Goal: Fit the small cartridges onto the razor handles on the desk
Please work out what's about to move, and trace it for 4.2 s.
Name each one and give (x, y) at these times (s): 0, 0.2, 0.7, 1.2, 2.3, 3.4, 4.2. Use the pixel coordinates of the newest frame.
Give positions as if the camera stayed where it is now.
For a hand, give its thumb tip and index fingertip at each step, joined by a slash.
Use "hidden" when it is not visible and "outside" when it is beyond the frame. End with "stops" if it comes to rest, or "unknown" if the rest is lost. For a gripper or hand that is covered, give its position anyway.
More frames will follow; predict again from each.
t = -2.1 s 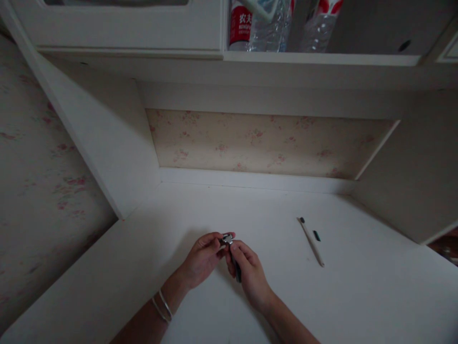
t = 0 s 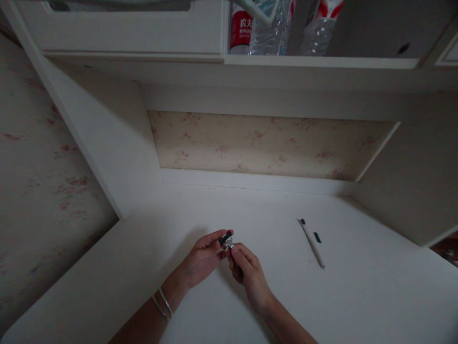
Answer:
right hand: (233, 246)/(230, 260) (234, 247)/(228, 260) (232, 246)/(229, 260) (233, 247)/(227, 259) (234, 246)/(236, 265) (229, 257)/(226, 254) (229, 249)/(220, 246)

